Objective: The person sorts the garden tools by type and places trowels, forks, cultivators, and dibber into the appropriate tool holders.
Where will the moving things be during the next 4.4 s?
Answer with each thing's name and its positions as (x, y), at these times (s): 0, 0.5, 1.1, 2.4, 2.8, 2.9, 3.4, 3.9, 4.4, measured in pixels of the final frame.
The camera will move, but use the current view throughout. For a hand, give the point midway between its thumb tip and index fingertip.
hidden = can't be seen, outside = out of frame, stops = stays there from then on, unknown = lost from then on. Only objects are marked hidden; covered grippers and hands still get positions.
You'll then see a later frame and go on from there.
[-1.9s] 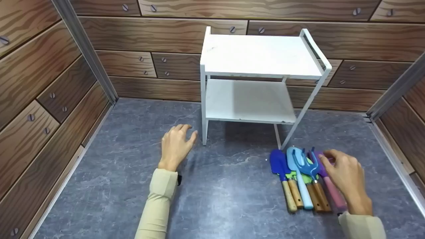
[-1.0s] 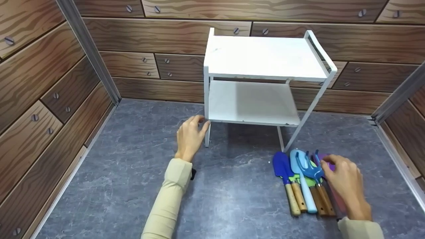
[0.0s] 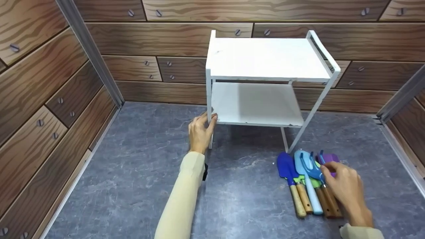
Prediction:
purple trowel with pink handle: (333, 173) (333, 173) (333, 173) hidden (344, 171) (343, 171) (336, 166) (329, 162) (315, 161)
right hand: (325, 168) (334, 175) (345, 185) unknown

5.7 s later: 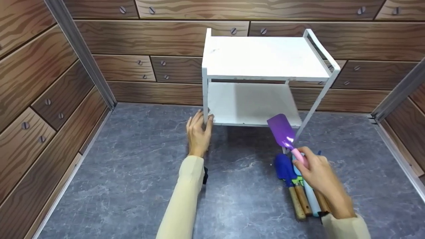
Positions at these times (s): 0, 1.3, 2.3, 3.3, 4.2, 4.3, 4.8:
purple trowel with pink handle: (291, 147) (267, 137) (250, 123) (235, 111) (226, 99) stops
left hand: (218, 120) (215, 119) (220, 129) stops
right hand: (298, 159) (282, 149) (265, 136) (248, 126) (229, 121) stops

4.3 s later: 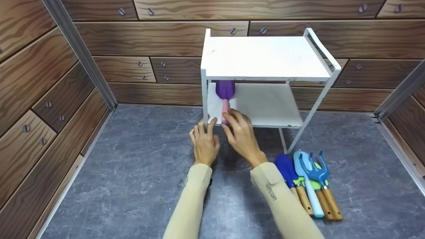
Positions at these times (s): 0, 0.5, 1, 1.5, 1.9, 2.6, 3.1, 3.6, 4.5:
right hand: (229, 122) (229, 122) (229, 123) (231, 122) (237, 121) (249, 128) (262, 132) (273, 135) (280, 145)

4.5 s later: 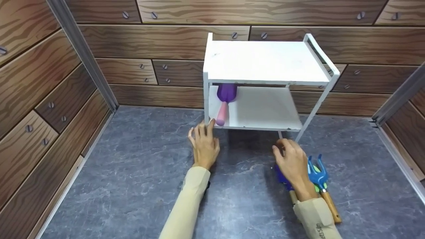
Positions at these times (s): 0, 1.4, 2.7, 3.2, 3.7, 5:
right hand: (280, 147) (296, 160) (311, 179) (319, 183) (322, 187) (324, 188)

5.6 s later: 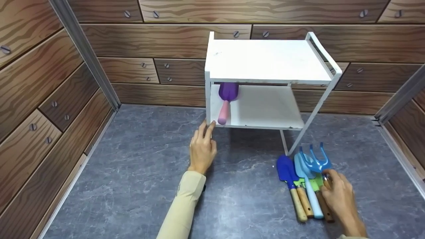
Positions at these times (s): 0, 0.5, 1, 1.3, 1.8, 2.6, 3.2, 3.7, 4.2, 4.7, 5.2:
blue three-pronged cultivator with wooden handle: (324, 175) (323, 173) (320, 173) (320, 172) (315, 171) (313, 168) (309, 165) (306, 160) (301, 156) (294, 152) (287, 148)
right hand: (327, 180) (326, 177) (324, 176) (323, 175) (318, 174) (315, 171) (311, 167) (308, 163) (305, 160) (301, 159) (295, 157)

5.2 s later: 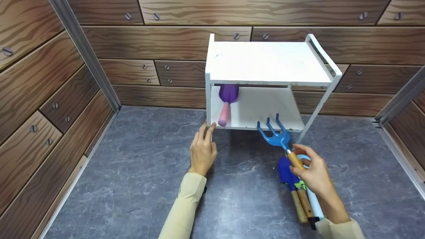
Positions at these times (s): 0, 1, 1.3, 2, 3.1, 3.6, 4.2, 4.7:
blue three-pronged cultivator with wooden handle: (287, 149) (273, 131) (266, 123) (259, 110) (259, 106) stops
right hand: (295, 158) (282, 151) (277, 143) (270, 132) (272, 133) (280, 141) (288, 151) (291, 158)

